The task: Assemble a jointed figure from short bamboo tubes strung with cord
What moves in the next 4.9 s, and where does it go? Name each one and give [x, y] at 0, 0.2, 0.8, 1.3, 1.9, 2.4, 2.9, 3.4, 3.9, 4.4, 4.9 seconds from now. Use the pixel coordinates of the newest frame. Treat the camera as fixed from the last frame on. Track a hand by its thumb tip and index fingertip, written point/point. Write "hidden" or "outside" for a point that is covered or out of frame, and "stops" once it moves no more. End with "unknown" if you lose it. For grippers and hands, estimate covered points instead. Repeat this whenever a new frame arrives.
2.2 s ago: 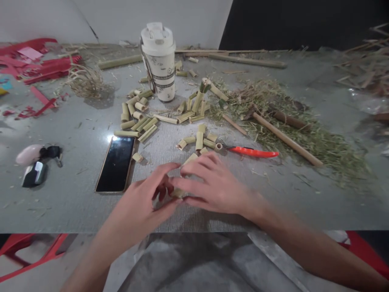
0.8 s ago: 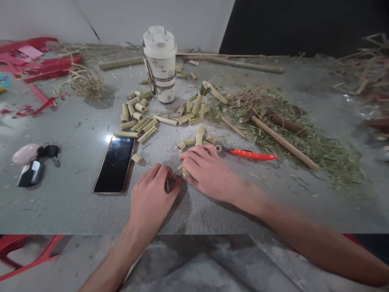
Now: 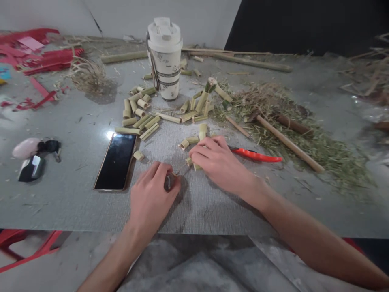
jointed bamboo tube figure: [202, 138] [202, 137] [202, 141] [202, 140] [202, 139] [202, 140] [201, 139] [200, 139] [199, 140] [200, 147] [200, 135]
tiny bamboo peg: hidden hidden hidden hidden [172, 157] [167, 159] [163, 148] hidden hidden hidden [190, 150]
left hand: [173, 176]/[170, 176] [173, 177]/[171, 177] [171, 177]/[171, 175] [171, 176]/[171, 173] [167, 162]/[172, 159] [166, 162]/[167, 158] [159, 151]/[164, 150] [180, 167]/[191, 161] [186, 154]/[188, 158] [186, 151]/[186, 157] [189, 152]/[194, 156]
right hand: [209, 157]/[197, 166] [204, 160]/[196, 167] [197, 161]/[194, 167] [187, 166]/[184, 171] [185, 160]/[187, 167] [184, 161]/[186, 168] [186, 161]/[186, 168] [188, 163]/[185, 169] [194, 151]/[192, 157] [201, 141]/[200, 148] [193, 144]/[193, 151]

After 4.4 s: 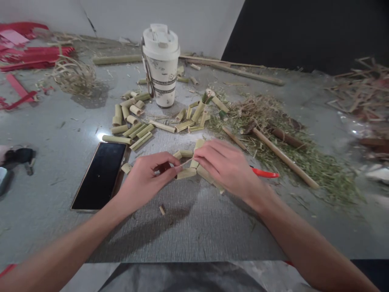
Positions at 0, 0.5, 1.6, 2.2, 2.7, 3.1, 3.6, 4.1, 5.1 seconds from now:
jointed bamboo tube figure: [195, 161] [196, 149] stops
left hand: [180, 166]/[180, 172] [183, 168]/[188, 173] [182, 167]/[179, 167] [182, 169]/[178, 168] [183, 173]/[178, 166] [181, 168]/[178, 166] [181, 171]/[177, 167] [180, 169]/[177, 166] [183, 172]/[186, 173]
right hand: [197, 157]/[196, 164] [188, 159]/[188, 166] [186, 167]/[184, 174] [187, 163]/[185, 171] [187, 171]/[182, 175] [184, 167]/[182, 160] [185, 166]/[183, 175] [187, 168]/[183, 177] [189, 171]/[183, 178]

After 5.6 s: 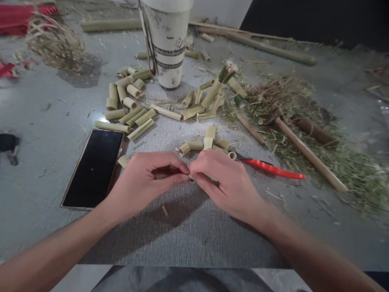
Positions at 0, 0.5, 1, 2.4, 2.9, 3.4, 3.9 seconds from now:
left hand: [190, 176]/[190, 179] [182, 175]/[188, 184] [175, 176]/[185, 183] [190, 178]/[191, 174] [186, 170]/[193, 176] [181, 169]/[190, 176] [190, 174]/[188, 176]

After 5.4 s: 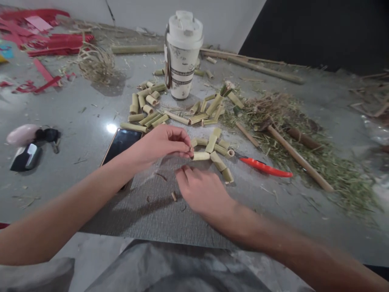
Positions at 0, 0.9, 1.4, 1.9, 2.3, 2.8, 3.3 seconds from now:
jointed bamboo tube figure: [211, 147] [213, 138] stops

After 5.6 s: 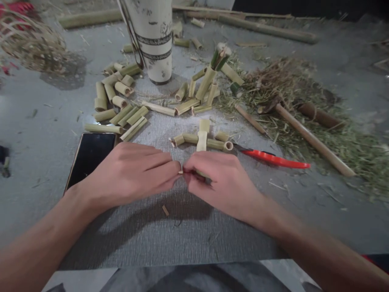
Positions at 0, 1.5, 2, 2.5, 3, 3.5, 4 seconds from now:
jointed bamboo tube figure: [202, 143] [200, 145] [197, 148] [201, 147] [205, 146] [206, 158] [206, 167]
short notched bamboo tube: hidden hidden hidden hidden hidden [213, 156] [206, 148]
tiny bamboo peg: [181, 172] [179, 175] [179, 175] [185, 174] [184, 172] [174, 161] [179, 155]
right hand: [193, 170]/[191, 180] [194, 175]/[191, 188] [195, 179]/[196, 192] [195, 178]/[199, 193] [194, 177]/[204, 193] [210, 165]/[201, 168] [197, 160]/[201, 141]

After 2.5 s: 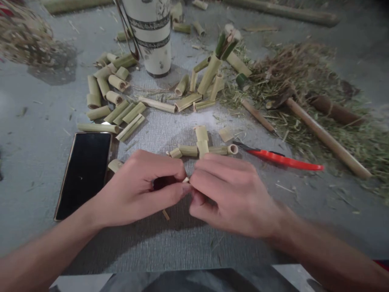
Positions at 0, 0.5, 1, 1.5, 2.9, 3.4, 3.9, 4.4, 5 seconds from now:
jointed bamboo tube figure: [203, 149] [208, 147] [209, 162] [209, 172] [207, 168] [207, 164] [207, 165] [211, 156] [211, 157]
short notched bamboo tube: hidden hidden [218, 161] [209, 152] [193, 161] [189, 168] [184, 161] [176, 153] [180, 160]
tiny bamboo peg: [185, 180] [184, 177] [174, 165] [178, 159] hidden hidden hidden hidden hidden
left hand: [187, 182]/[165, 195] [181, 175]/[161, 190] [173, 164]/[162, 187] [180, 161]/[176, 157] [185, 167]/[180, 167] [187, 170]/[196, 161] [179, 166]/[193, 155] [184, 159]/[177, 146] [189, 168]/[184, 154]
right hand: [197, 184]/[202, 200] [196, 182]/[207, 199] [214, 170]/[203, 174] [199, 164]/[203, 144] [198, 164]/[193, 162] [192, 171]/[195, 164] [184, 180]/[191, 161] [196, 166]/[193, 163] [201, 165]/[194, 168]

